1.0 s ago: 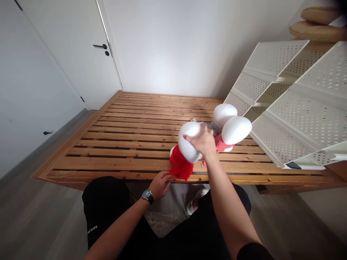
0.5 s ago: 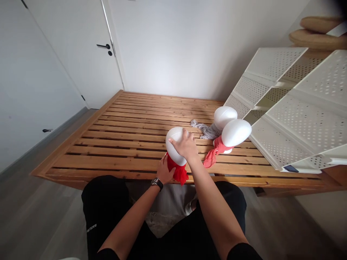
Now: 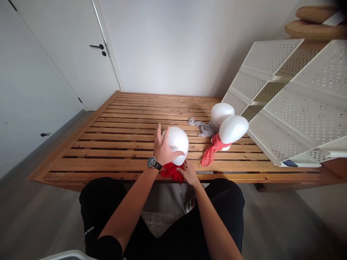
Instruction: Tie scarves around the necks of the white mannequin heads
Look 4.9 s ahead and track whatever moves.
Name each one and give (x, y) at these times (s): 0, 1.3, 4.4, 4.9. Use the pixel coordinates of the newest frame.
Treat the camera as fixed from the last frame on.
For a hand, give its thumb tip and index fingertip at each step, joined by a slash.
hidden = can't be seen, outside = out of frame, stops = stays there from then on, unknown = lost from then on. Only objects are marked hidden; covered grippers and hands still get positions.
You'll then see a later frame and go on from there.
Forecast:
white mannequin head: (176, 145) (176, 146) (133, 112) (133, 112)
bright red scarf: (172, 172) (117, 196) (172, 112) (172, 126)
left hand: (183, 154)/(168, 127) (186, 151)/(181, 131) (137, 133)/(126, 127) (141, 146)/(138, 141)
right hand: (178, 167)/(181, 159) (145, 222)/(143, 222) (194, 123)/(194, 126) (180, 122)/(182, 124)

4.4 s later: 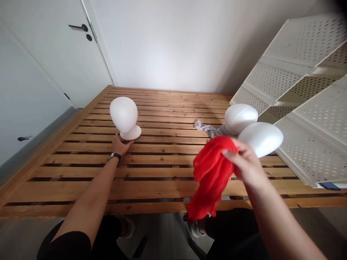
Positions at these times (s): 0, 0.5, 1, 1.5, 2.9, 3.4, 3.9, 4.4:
white mannequin head: (260, 139) (260, 139) (255, 141) (253, 141) (190, 170) (275, 157) (194, 173) (133, 152)
bright red scarf: (211, 176) (189, 167) (184, 167) (184, 154) (162, 164) stops
coral pink scarf: (228, 161) (228, 161) (227, 163) (225, 164) hidden (179, 168) (177, 167) (174, 166)
left hand: (132, 143)/(117, 135) (136, 164)/(132, 156) (177, 191)/(178, 174) (181, 162)/(179, 154) unknown
right hand: (221, 150)/(220, 151) (193, 139)/(194, 140) (246, 132)/(277, 124) (247, 136)/(278, 128) (185, 178)/(198, 149) (264, 168)/(346, 118) (193, 192)/(232, 153) (162, 195)/(187, 161)

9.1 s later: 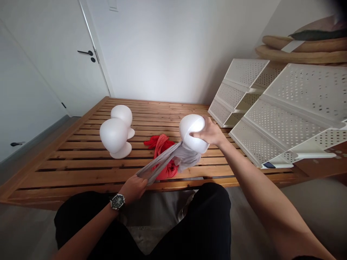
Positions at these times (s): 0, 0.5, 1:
white mannequin head: (194, 134) (237, 123) (257, 95)
gray scarf: (175, 158) (178, 154) (180, 154)
left hand: (145, 185)/(144, 187) (149, 172)/(148, 173) (158, 161)/(157, 151)
right hand: (190, 135)/(201, 117) (227, 121)/(250, 106) (242, 102)/(288, 72)

